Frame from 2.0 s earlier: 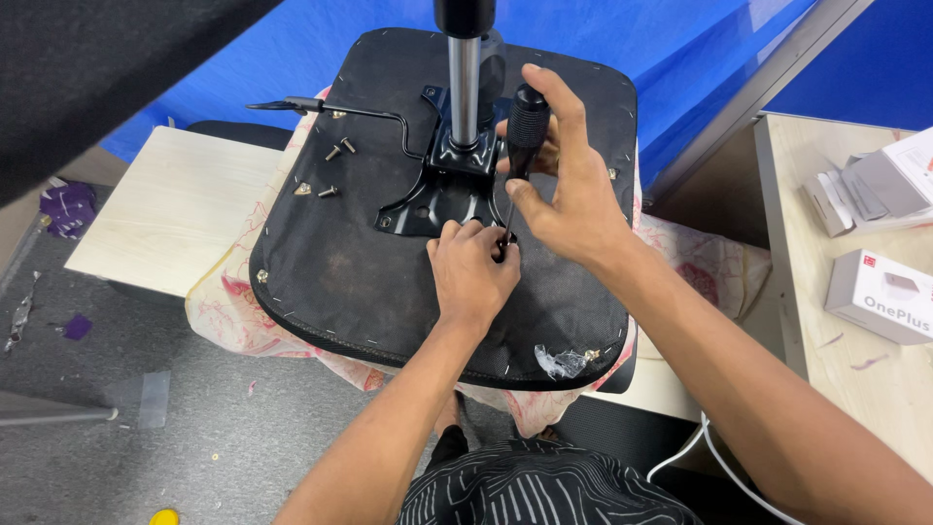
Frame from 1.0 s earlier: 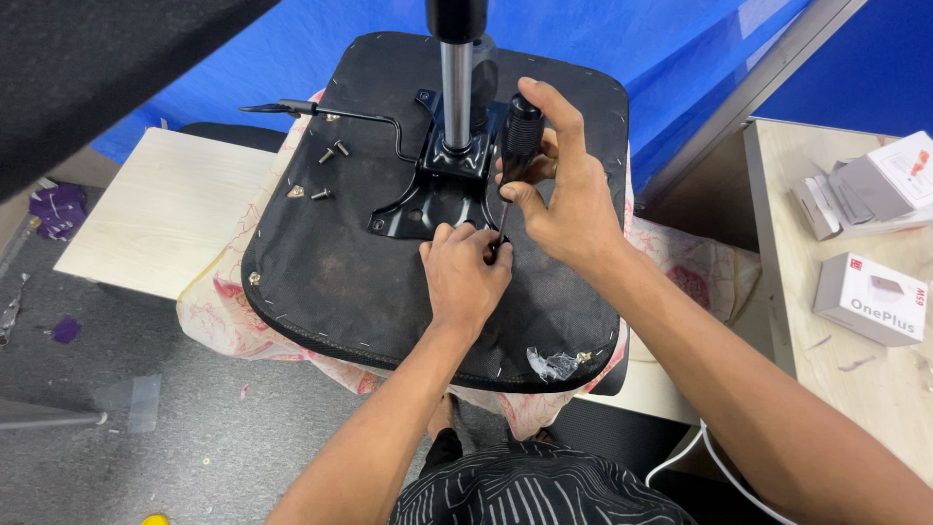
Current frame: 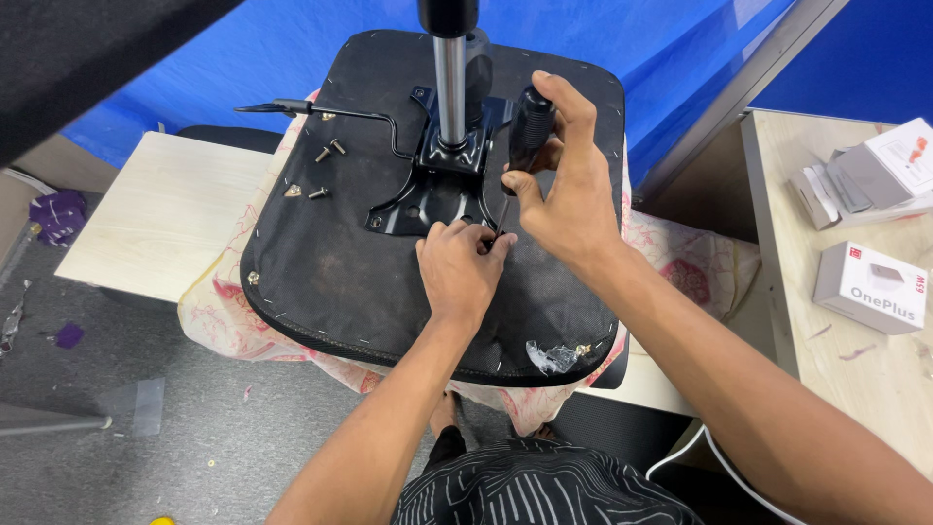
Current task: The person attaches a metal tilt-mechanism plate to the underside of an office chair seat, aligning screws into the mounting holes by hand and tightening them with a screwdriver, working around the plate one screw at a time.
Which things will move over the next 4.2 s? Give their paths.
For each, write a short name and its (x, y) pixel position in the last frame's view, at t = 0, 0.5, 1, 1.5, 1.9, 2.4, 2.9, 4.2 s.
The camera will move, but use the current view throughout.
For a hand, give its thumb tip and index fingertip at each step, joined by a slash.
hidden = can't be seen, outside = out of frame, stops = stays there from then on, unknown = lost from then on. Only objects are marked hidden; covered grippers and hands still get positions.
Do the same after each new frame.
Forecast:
right hand: (510, 175)/(545, 80) (508, 161)/(552, 81) (496, 180)/(525, 87) (484, 185)/(519, 83) (507, 187)/(519, 86) (484, 191)/(533, 81) (499, 178)/(527, 73) (508, 180)/(519, 78)

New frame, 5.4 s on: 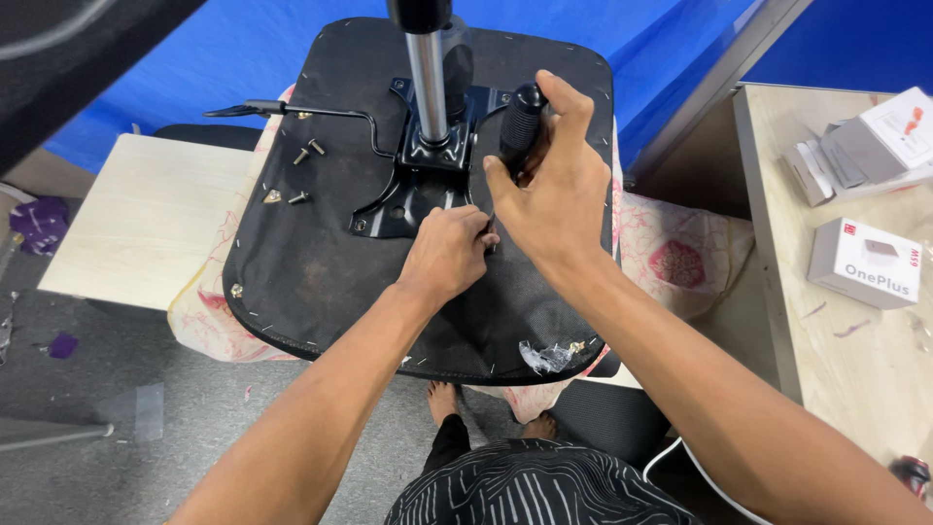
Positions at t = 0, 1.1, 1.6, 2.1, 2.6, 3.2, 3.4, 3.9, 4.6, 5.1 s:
black-handled screwdriver: (513, 155) (566, 191) (516, 201) (445, 172) (403, 173) (390, 171) (389, 166) (385, 167) (489, 214) (520, 202)
black metal tilt mechanism: (433, 157) (433, 157) (433, 157) (433, 157) (433, 157) (433, 157) (433, 157) (433, 157) (433, 157) (454, 161)
silver screw: (299, 198) (299, 198) (299, 198) (288, 178) (271, 180) (277, 194) hidden hidden hidden hidden
left hand: (493, 235)/(483, 240) (474, 242)/(474, 238) (445, 257)/(450, 246) (326, 185)/(322, 168) (330, 187)/(331, 189) (340, 215)/(358, 203) (344, 208)/(355, 205) (348, 205)/(351, 198) (368, 199)/(370, 156) (391, 186)/(400, 136)
right hand: (494, 158)/(552, 74) (546, 187)/(647, 151) (511, 199)/(586, 161) (453, 172)/(498, 149) (417, 176)/(447, 153) (405, 176)/(429, 150) (402, 172)/(438, 143) (391, 168)/(425, 132) (487, 160)/(514, 152) (503, 139)/(514, 155)

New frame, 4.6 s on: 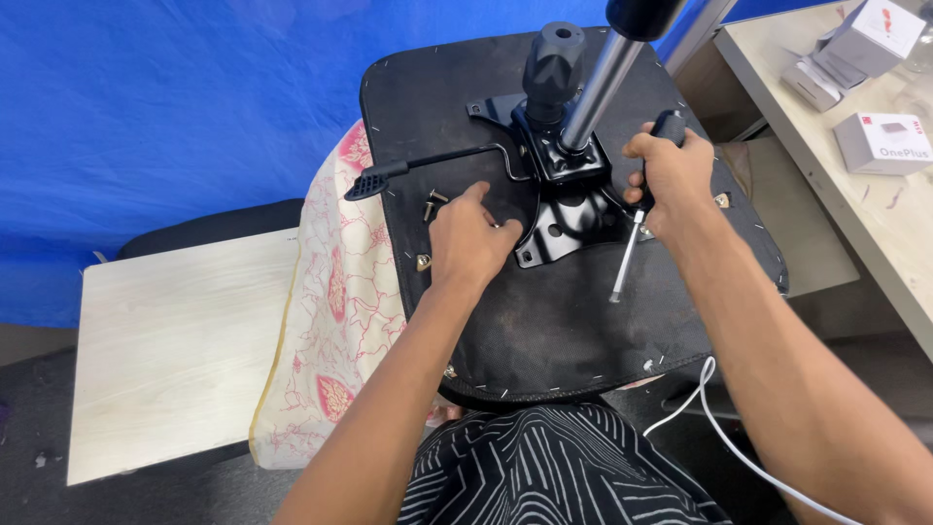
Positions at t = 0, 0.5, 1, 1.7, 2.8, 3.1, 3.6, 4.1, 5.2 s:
black-handled screwdriver: (647, 197) (634, 181) (625, 184) (631, 186) (634, 189) (641, 220) (606, 255) (586, 266) (586, 266)
left hand: (509, 226)/(481, 185) (511, 207)/(492, 157) (524, 215)/(497, 138) (504, 216)/(505, 142) (510, 216)/(488, 165) (514, 203)/(511, 190) (538, 214)/(524, 197) (551, 225)/(549, 207) (441, 209)/(436, 190)
right hand: (628, 149)/(646, 134) (593, 130)/(603, 141) (579, 127)/(588, 148) (586, 129)/(593, 147) (615, 133)/(632, 124) (634, 158)/(636, 175) (617, 200)/(654, 195) (611, 218)/(625, 209) (545, 229)/(557, 215)

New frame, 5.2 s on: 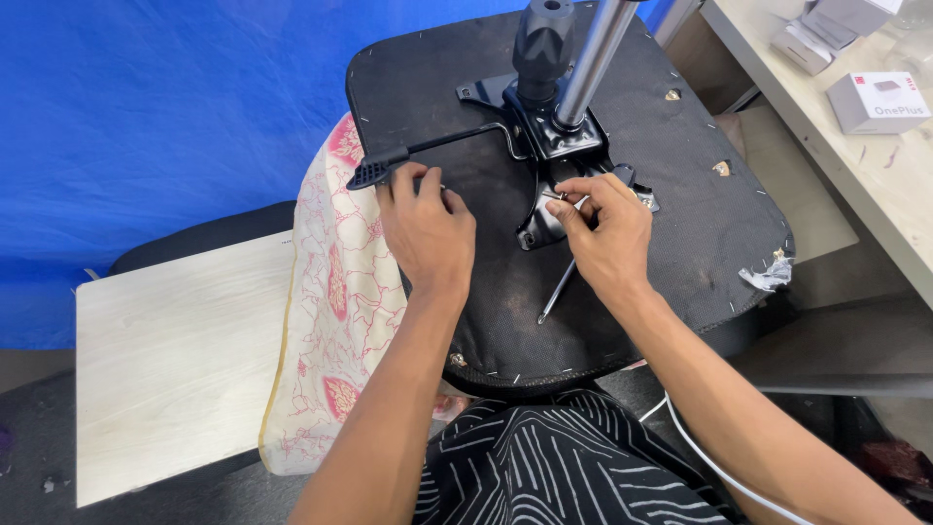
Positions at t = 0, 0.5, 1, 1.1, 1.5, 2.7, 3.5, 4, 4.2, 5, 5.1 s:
silver screw: (561, 197) (644, 79) hidden hidden hidden hidden hidden hidden hidden hidden hidden
silver screw: hidden hidden (455, 65) (452, 73) (469, 88) (461, 80) hidden hidden hidden hidden hidden
left hand: (444, 193)/(437, 173) (434, 207)/(429, 163) (463, 68)/(453, 51) (460, 83)/(452, 66) (467, 92)/(467, 78) (452, 82)/(455, 69) (444, 82)/(439, 74) (437, 73)/(440, 71) (444, 79)/(450, 79) (467, 92)/(464, 80) (468, 90)/(466, 77)
right hand: (551, 206)/(563, 190) (641, 85)/(649, 82) (592, 44)/(600, 41) (584, 39)/(580, 34) (574, 64)/(571, 54) (556, 57)/(561, 63) (563, 53)/(567, 63) (564, 57)/(566, 62) (570, 55)/(569, 58) (562, 53)/(557, 58) (567, 66)/(566, 74)

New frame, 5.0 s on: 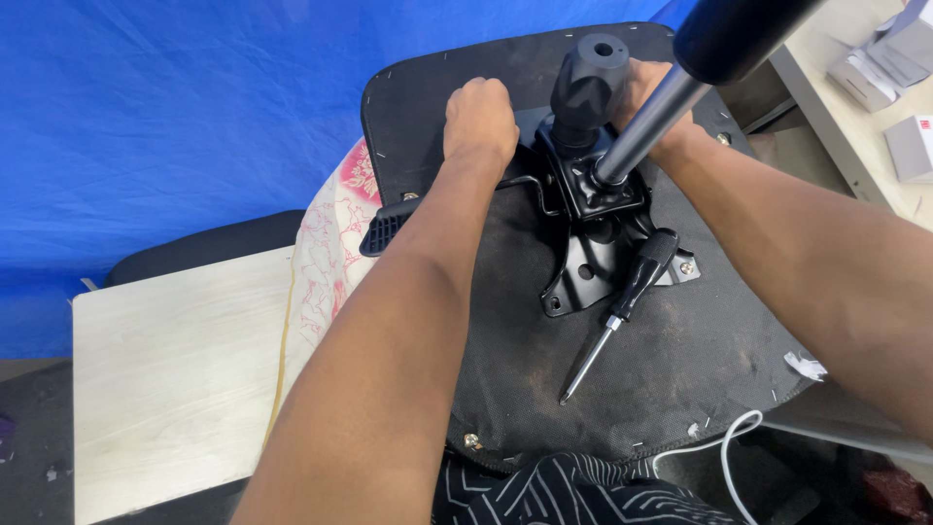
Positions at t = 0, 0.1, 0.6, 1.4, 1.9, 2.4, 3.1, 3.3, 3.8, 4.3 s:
left hand: (502, 127)/(500, 112) (503, 125)/(503, 109) (495, 116)/(491, 110) (491, 109)/(497, 105) (494, 120)/(509, 107) (509, 106)/(490, 100) (511, 121)/(508, 109) (501, 114)/(501, 107) (520, 105)/(501, 104) (491, 91)/(494, 94)
right hand: (608, 86)/(602, 90) (611, 98)/(608, 107) (605, 104)/(629, 107) (602, 101)/(615, 82) (604, 97)/(622, 85) (612, 98)/(617, 83) (608, 94)/(618, 86) (628, 95)/(633, 90) (633, 103)/(641, 105) (626, 97)/(634, 102)

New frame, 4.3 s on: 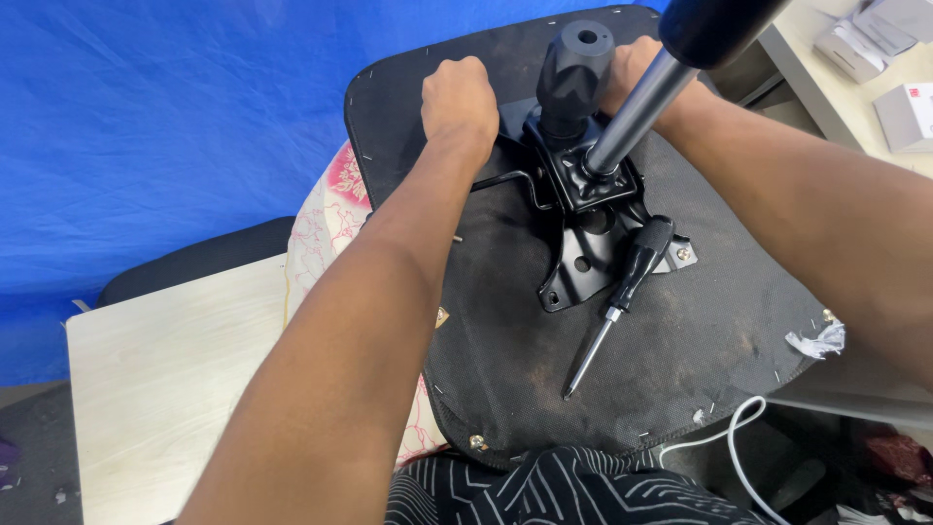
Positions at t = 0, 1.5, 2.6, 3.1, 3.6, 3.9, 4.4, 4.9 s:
left hand: (474, 90)/(477, 93) (489, 100)/(496, 105) (505, 102)/(481, 98) (504, 108)/(488, 95) (511, 119)/(500, 109) (500, 107)/(485, 101) (502, 104)/(486, 102) (507, 103)/(492, 97)
right hand: (610, 86)/(619, 90) (590, 78)/(607, 55) (598, 89)/(593, 54) (611, 101)/(592, 81) (608, 90)/(615, 97) (611, 65)/(621, 89) (598, 77)/(599, 63) (606, 89)/(621, 61)

